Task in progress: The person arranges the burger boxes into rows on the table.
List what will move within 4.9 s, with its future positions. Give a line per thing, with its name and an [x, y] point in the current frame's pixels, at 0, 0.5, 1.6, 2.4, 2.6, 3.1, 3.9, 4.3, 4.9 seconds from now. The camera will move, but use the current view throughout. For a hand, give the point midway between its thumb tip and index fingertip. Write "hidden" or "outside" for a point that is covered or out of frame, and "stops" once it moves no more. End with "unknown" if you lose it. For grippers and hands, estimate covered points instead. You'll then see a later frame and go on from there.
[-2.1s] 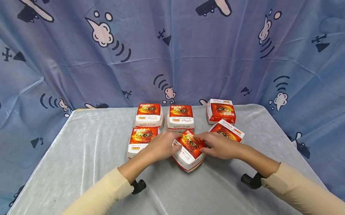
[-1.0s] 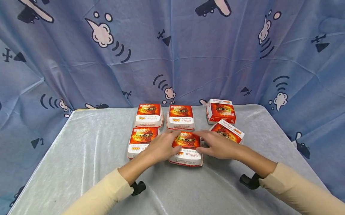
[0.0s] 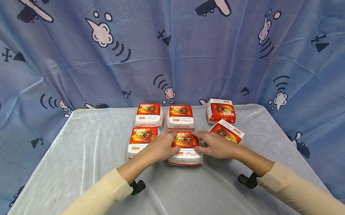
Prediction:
left hand: [184, 141] [184, 141] [202, 132] [219, 135] [219, 136] [222, 138] [224, 146] [226, 146] [230, 151]

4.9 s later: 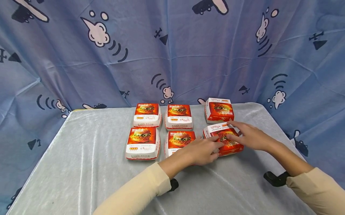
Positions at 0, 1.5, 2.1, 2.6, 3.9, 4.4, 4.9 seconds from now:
left hand: [228, 150] [221, 144] [224, 145] [226, 150] [221, 141] [223, 142] [221, 145]

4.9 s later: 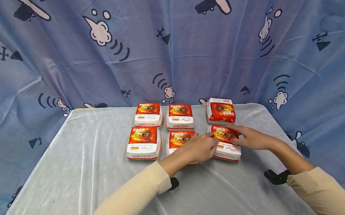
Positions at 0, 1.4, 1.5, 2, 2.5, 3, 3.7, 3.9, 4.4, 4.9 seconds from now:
left hand: [223, 145] [223, 151] [224, 151] [225, 146] [222, 124] [222, 114] [220, 113] [220, 114] [221, 115] [224, 117]
right hand: [232, 134] [232, 136] [232, 136] [231, 133] [237, 112] [237, 106] [237, 106] [236, 107] [233, 109] [232, 109]

